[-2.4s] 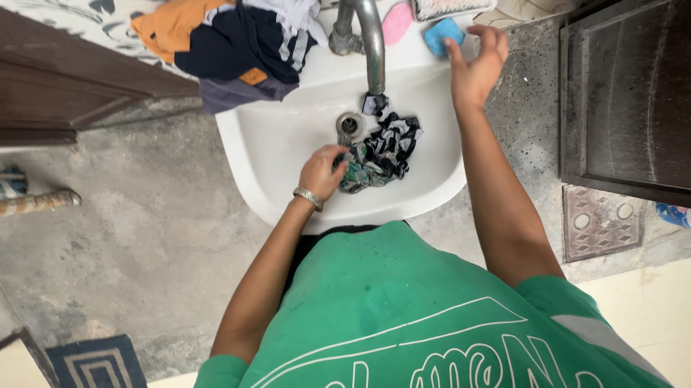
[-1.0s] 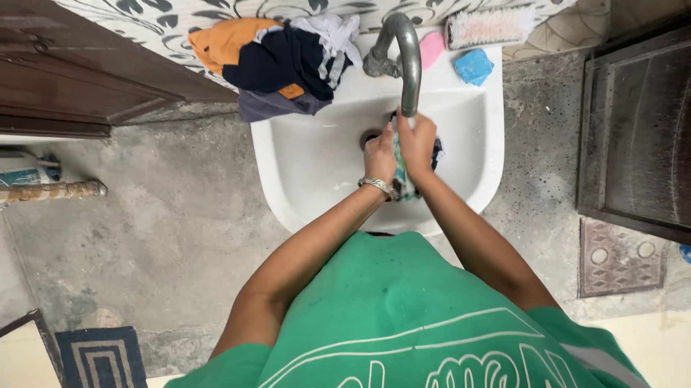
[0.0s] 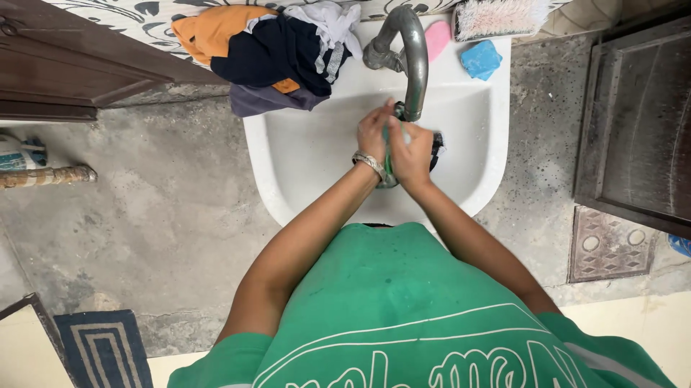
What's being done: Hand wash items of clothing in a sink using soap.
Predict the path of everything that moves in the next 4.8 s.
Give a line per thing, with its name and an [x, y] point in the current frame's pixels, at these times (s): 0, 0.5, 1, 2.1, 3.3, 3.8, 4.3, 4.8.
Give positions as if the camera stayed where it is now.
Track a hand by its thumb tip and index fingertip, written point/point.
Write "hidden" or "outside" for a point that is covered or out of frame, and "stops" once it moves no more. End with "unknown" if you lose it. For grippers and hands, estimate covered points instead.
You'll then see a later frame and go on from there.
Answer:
green patterned cloth: [389, 160] [405, 165] [410, 151] [404, 147] [386, 143] [387, 139] [388, 135] [391, 130]
left hand: [392, 113]/[395, 123] [388, 105]/[401, 118] [405, 107]/[409, 122] [385, 105]/[387, 102] [373, 116]/[373, 117] [377, 110]/[383, 121] [373, 109]/[380, 114] [414, 133]/[403, 135]
right hand: [395, 117]/[395, 133] [397, 116]/[407, 136] [412, 95]/[394, 101] [451, 92]/[422, 132] [401, 121]/[391, 134] [390, 123]/[390, 133] [377, 124]/[382, 137] [404, 122]/[385, 128]

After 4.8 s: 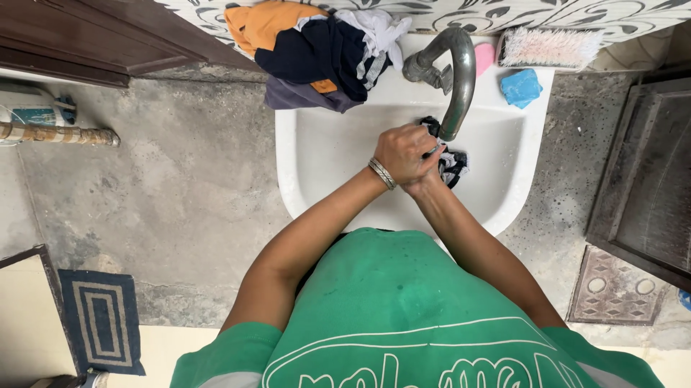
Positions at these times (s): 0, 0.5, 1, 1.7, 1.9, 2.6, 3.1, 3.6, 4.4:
green patterned cloth: [418, 141] [422, 139] [420, 141] [424, 150] [420, 158] [437, 182] [416, 190] [443, 192] [427, 207]
black and white checked cloth: [451, 165] [451, 165] [451, 165] [451, 165] [451, 165] [451, 165] [451, 165] [451, 165] [433, 161]
left hand: [442, 147]/[429, 147] [422, 135]/[409, 123] [432, 147]/[425, 129] [425, 108]/[422, 122] [415, 98]/[413, 113] [411, 118]/[416, 126] [398, 106]/[402, 116] [409, 116]/[403, 104] [362, 144]/[369, 138]
right hand: [429, 135]/[410, 138] [435, 132]/[432, 129] [447, 125]/[413, 125] [430, 136]/[418, 127] [409, 147]/[420, 147] [423, 124]/[420, 132] [401, 138]/[403, 141] [412, 137]/[410, 127] [423, 148]/[437, 131]

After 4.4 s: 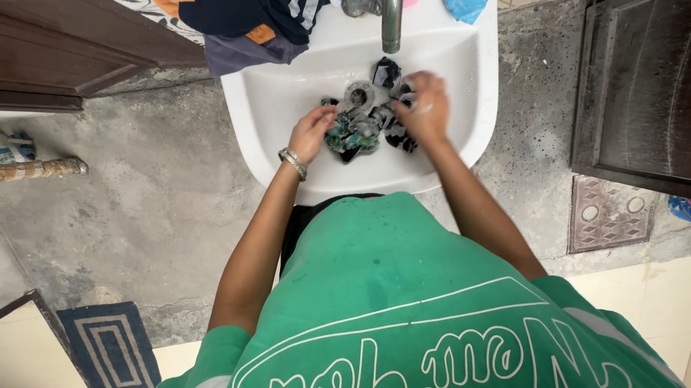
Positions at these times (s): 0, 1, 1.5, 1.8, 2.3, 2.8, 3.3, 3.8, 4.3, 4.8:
black and white checked cloth: [395, 113] [387, 102] [399, 112] [379, 102] [383, 92] [394, 122] [366, 104] [382, 118] [355, 101] [372, 115]
left hand: [328, 116]/[335, 109] [341, 76]/[342, 81] [391, 110]/[383, 107] [361, 60]/[369, 76] [371, 71]/[381, 89] [378, 79]/[392, 84] [356, 71]/[367, 82] [365, 71]/[376, 83] [346, 74]/[358, 84] [353, 73]/[366, 79]
right hand: [391, 107]/[401, 86] [422, 90]/[428, 97] [395, 73]/[394, 84] [383, 85]/[377, 95] [377, 81]/[377, 95] [390, 72]/[390, 91] [366, 82]/[370, 95] [372, 74]/[377, 88] [351, 89]/[359, 99] [363, 77]/[365, 82]

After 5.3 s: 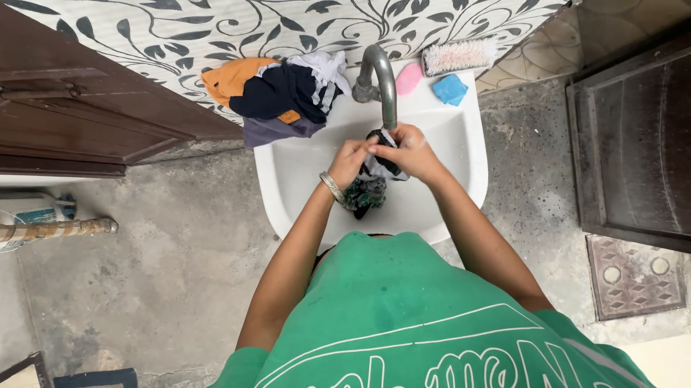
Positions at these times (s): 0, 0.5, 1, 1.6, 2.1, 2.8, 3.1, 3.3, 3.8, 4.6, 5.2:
green patterned cloth: [364, 194] [364, 194] [364, 194] [364, 194] [364, 194] [291, 115] [318, 129] [329, 148] [351, 153] [371, 173] [376, 171]
black and white checked cloth: [382, 156] [369, 149] [355, 143] [374, 162] [349, 165] [358, 168] [372, 155] [373, 168] [384, 179] [377, 165] [382, 184]
left hand: [365, 138]/[372, 138] [346, 126]/[357, 129] [357, 137]/[370, 149] [348, 137]/[363, 139] [369, 193]/[355, 161] [358, 173]/[346, 166] [357, 144]/[364, 152] [366, 160]/[361, 154] [366, 154]/[370, 160] [381, 177]/[375, 176] [380, 168]/[372, 174]
right hand: [373, 146]/[376, 146] [377, 147]/[379, 152] [356, 145]/[361, 152] [383, 130]/[386, 143] [347, 176]/[353, 176] [364, 145]/[372, 140] [377, 143]/[375, 147] [377, 170]/[382, 158] [382, 154]/[387, 171] [384, 169]/[390, 166] [388, 169]/[390, 162]

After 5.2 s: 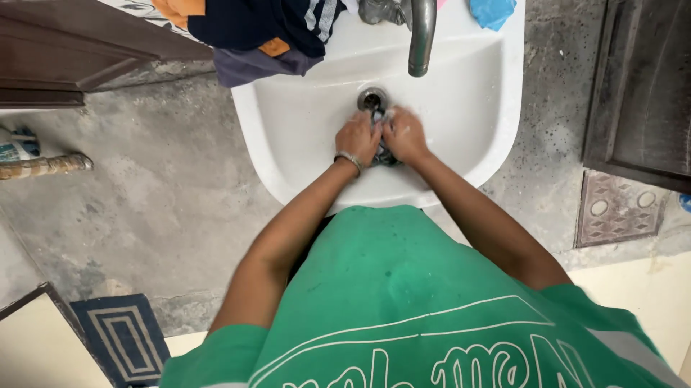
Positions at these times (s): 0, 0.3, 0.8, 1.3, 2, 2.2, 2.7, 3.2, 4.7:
green patterned cloth: [382, 152] [383, 135] [379, 132] [378, 132] [379, 118] [385, 118] [368, 141] [313, 119] [318, 147]
black and white checked cloth: [379, 129] [382, 106] [382, 135] [378, 137] [380, 137] [375, 161] [364, 160] [305, 139] [291, 152]
navy garment with grey stripes: [265, 22] [265, 22] [265, 22] [265, 22] [265, 22] [265, 22] [265, 22] [265, 22] [429, 119]
left hand: [377, 111]/[367, 117] [376, 91]/[377, 99] [378, 102]/[360, 101] [376, 112]/[365, 98] [369, 98]/[357, 101] [367, 98]/[371, 116] [359, 131]/[352, 118] [300, 114]/[297, 103] [351, 142]/[353, 125]
right hand: [386, 113]/[389, 104] [384, 97]/[385, 97] [378, 107]/[389, 104] [377, 118]/[390, 100] [370, 107]/[386, 93] [378, 104]/[375, 112] [366, 171]/[364, 112] [319, 163]/[328, 109] [436, 117]/[442, 110]

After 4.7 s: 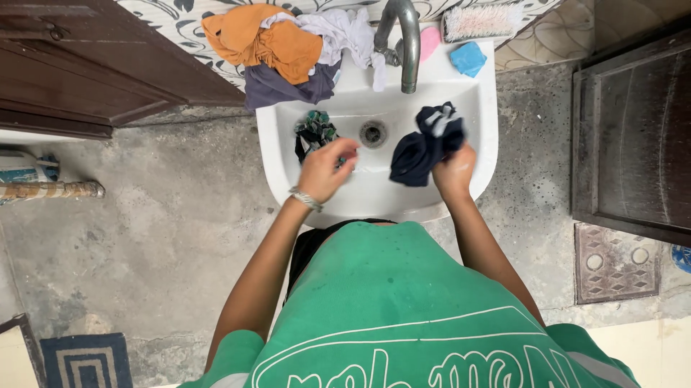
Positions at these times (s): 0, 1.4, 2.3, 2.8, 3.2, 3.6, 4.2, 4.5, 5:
navy garment with grey stripes: [426, 143] [411, 158] stops
white garment: [345, 36] [355, 90] [374, 132] [376, 134] [376, 134] [376, 131] [388, 175] [398, 177] [386, 164]
grey-purple garment: [286, 86] [286, 86] [306, 70] [308, 76] stops
left hand: [358, 162]/[360, 147] [345, 94]/[350, 84] [305, 86]/[302, 53] [319, 146]/[309, 121] [318, 164]/[313, 148] [386, 165]/[392, 143] [410, 191]/[411, 190] [411, 180]/[415, 178] [410, 176]/[403, 173]
right hand: [433, 149]/[439, 143] [356, 126]/[374, 82] [407, 174]/[411, 157] [393, 83]/[405, 53] [394, 71]/[395, 60] [401, 77]/[401, 66] [400, 128]/[395, 132] [399, 118]/[401, 132] [405, 151]/[408, 142]

